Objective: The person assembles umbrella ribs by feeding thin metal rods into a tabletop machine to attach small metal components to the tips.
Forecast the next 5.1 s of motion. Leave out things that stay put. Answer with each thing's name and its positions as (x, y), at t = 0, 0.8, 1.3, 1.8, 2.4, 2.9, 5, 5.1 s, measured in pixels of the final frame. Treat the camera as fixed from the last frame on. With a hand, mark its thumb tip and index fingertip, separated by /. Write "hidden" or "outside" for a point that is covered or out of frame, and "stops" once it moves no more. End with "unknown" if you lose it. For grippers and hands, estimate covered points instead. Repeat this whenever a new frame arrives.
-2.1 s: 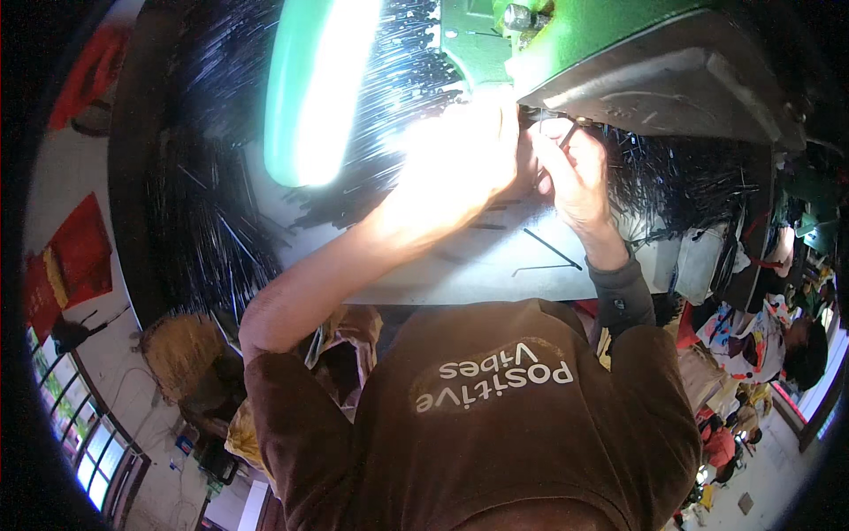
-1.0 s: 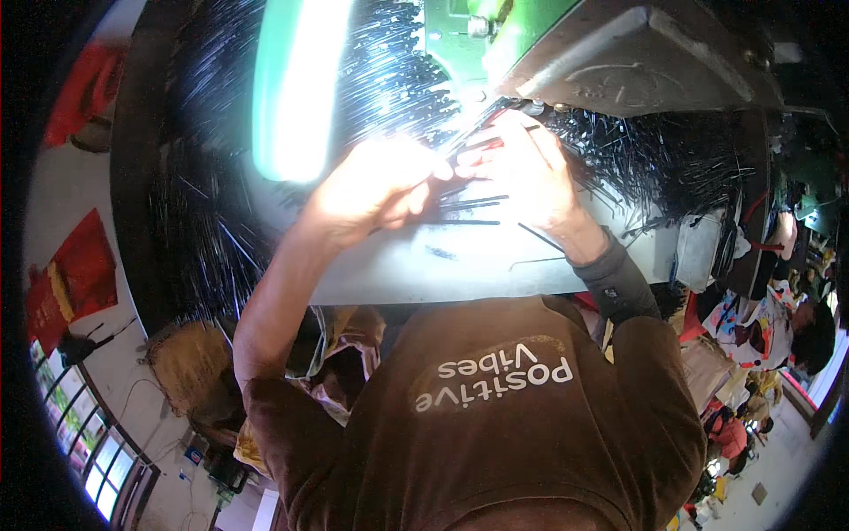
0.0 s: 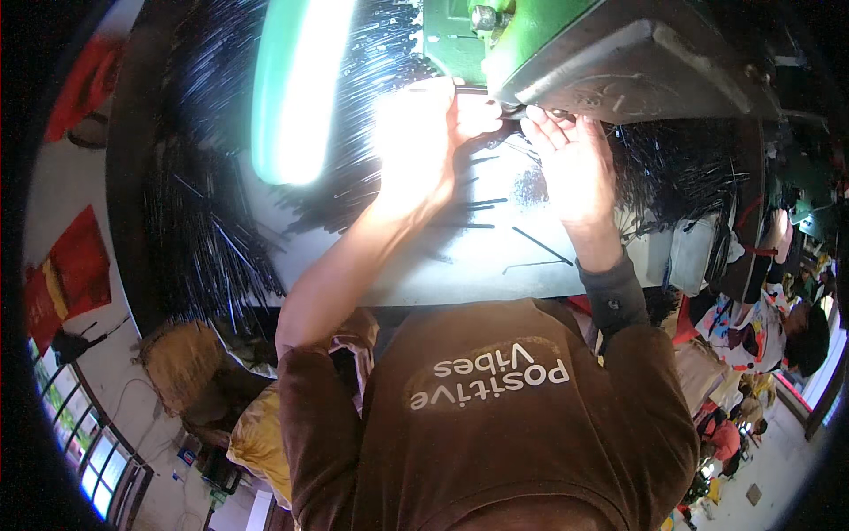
folded black umbrella rib assembly: (488, 96) (531, 177) (493, 205) (462, 202) (464, 203) (467, 198) hidden hidden
thin black tipped rod: hidden hidden hidden (557, 217) (547, 211) (546, 203) hidden hidden
left hand: (446, 90)/(459, 88) (477, 132)/(482, 139) (488, 137)/(496, 132) (489, 129)/(475, 111) (503, 123)/(494, 135) (507, 120)/(497, 140) (261, 146)/(257, 142) (244, 153)/(237, 148)
right hand: (590, 117)/(568, 113) (677, 187)/(682, 180) (548, 165)/(546, 151) (521, 127)/(517, 125) (521, 123)/(512, 122) (527, 115)/(515, 123) (553, 238)/(550, 224) (554, 240)/(553, 228)

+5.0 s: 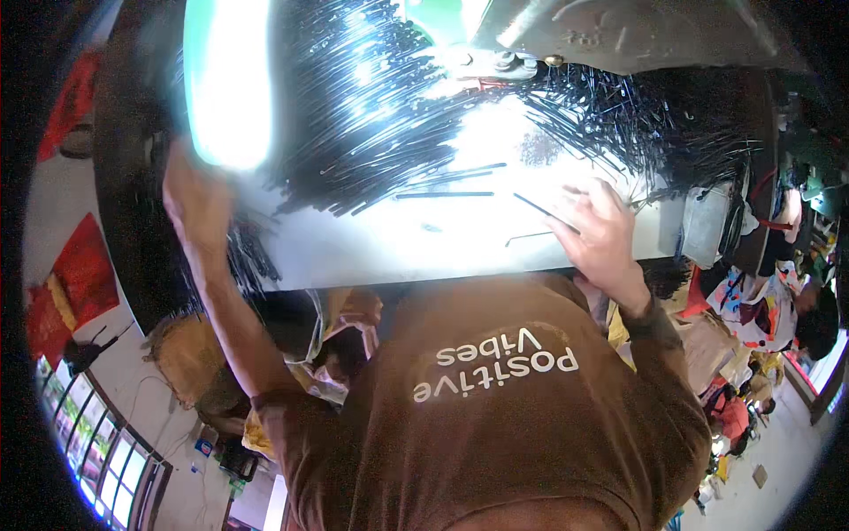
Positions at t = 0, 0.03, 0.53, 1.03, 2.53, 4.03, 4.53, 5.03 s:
short black metal strut: (545, 212) (545, 212) (529, 204) (536, 169) (522, 125) (533, 105) (544, 102) (529, 119)
thin hooked wire: (533, 236) (533, 236) (535, 222) (536, 214) (499, 107) (514, 89) (513, 94) (511, 99)
left hand: (241, 134)/(238, 131) (226, 144)/(219, 139) (460, 108)/(465, 89) (451, 113)/(458, 98) (461, 96)/(462, 77) (474, 89)/(482, 77) (472, 101)/(483, 68) (462, 94)/(474, 73)
right hand: (557, 206)/(552, 191) (558, 208)/(555, 195) (548, 204)/(544, 190) (549, 182)/(550, 172) (493, 129)/(488, 118) (508, 102)/(502, 93) (527, 100)/(516, 106) (509, 114)/(493, 112)

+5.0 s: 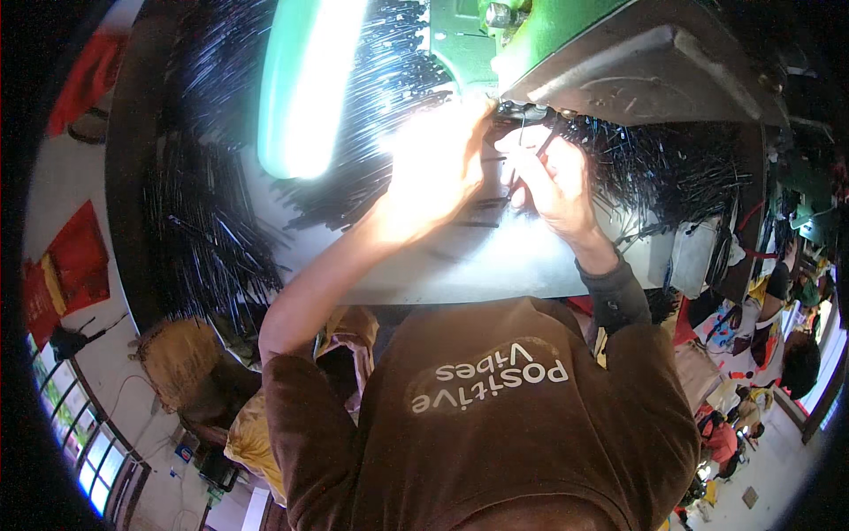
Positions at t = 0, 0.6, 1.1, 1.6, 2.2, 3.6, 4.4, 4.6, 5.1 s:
short black metal strut: (536, 157) (530, 153) (536, 151) (540, 144) (548, 139) hidden hidden hidden hidden
folded black umbrella rib assembly: hidden hidden hidden hidden hidden (492, 90) (537, 144) (506, 148) (517, 194)
left hand: (476, 129)/(488, 110) (480, 127)/(493, 106) (480, 128)/(494, 104) (477, 123)/(493, 104) (489, 162)/(512, 119) (469, 87)/(479, 94) (502, 108)/(509, 109) (431, 133)/(449, 121) (451, 153)/(450, 138)
right hand: (518, 152)/(503, 148) (516, 146)/(500, 143) (520, 142)/(505, 141) (524, 138)/(510, 137) (528, 135)/(516, 135) (585, 130)/(567, 128) (632, 158)/(593, 147) (576, 171)/(541, 178) (686, 180)/(686, 166)

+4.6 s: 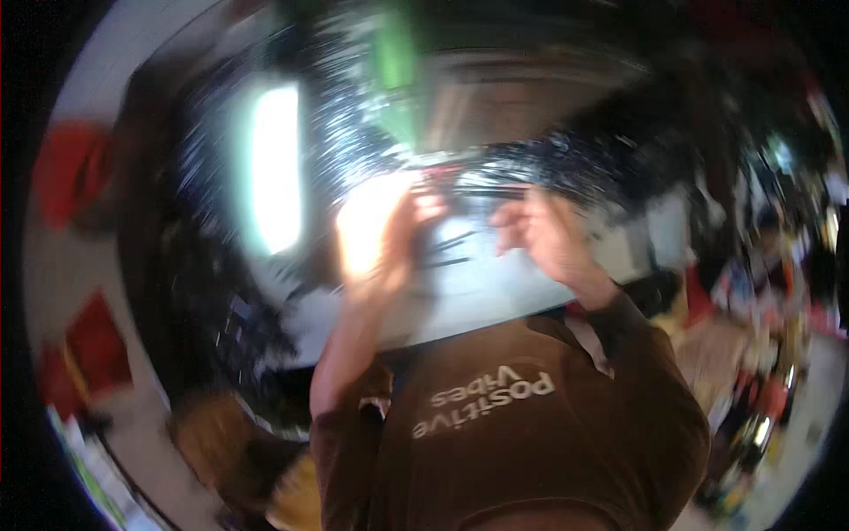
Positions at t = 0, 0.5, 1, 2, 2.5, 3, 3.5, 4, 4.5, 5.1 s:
folded black umbrella rib assembly: (464, 192) (488, 230) (456, 257) (439, 259) (445, 253) (448, 250) (445, 249) (453, 238) (456, 230) (457, 226)
thin black tipped rod: hidden hidden hidden (518, 237) (514, 235) (521, 235) (543, 232) (479, 262) (481, 256) (480, 252)
left hand: (398, 195)/(412, 181) (420, 207)/(419, 194) (413, 197)/(430, 193) (452, 188)/(444, 170) (459, 177)/(450, 169) (466, 170)/(462, 172) (471, 169)/(465, 171) (478, 170)/(460, 159) (473, 157)/(461, 140) (470, 159)/(452, 162)
right hand: (536, 195)/(508, 210) (650, 171)/(646, 157) (581, 183)/(578, 167) (473, 177)/(469, 172) (476, 170)/(469, 169) (483, 162)/(472, 164) (489, 153)/(485, 175) (472, 215)/(469, 239) (472, 203)/(470, 225) (474, 201)/(472, 222)

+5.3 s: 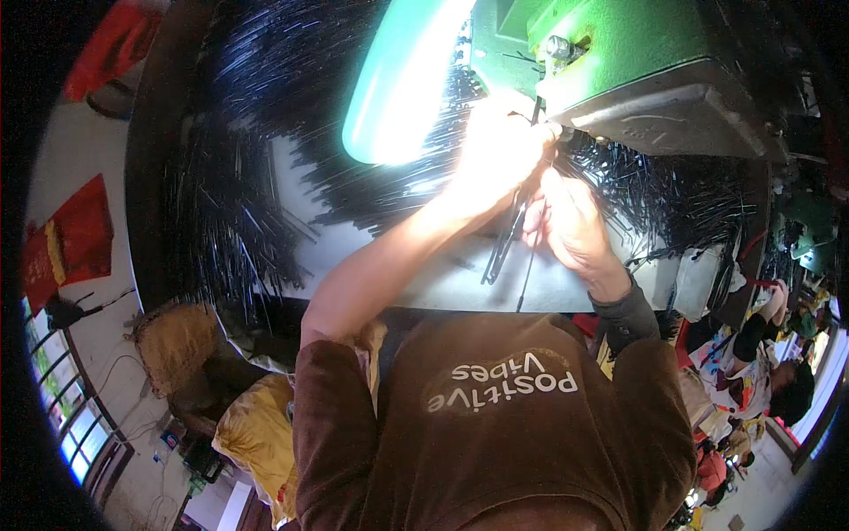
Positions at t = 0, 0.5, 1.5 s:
folded black umbrella rib assembly: (515, 199) (512, 201) (224, 198)
left hand: (548, 134)/(531, 134) (552, 131)/(538, 131) (240, 225)/(225, 198)
right hand: (546, 173)/(527, 202) (549, 170)/(524, 205) (524, 199)/(513, 213)

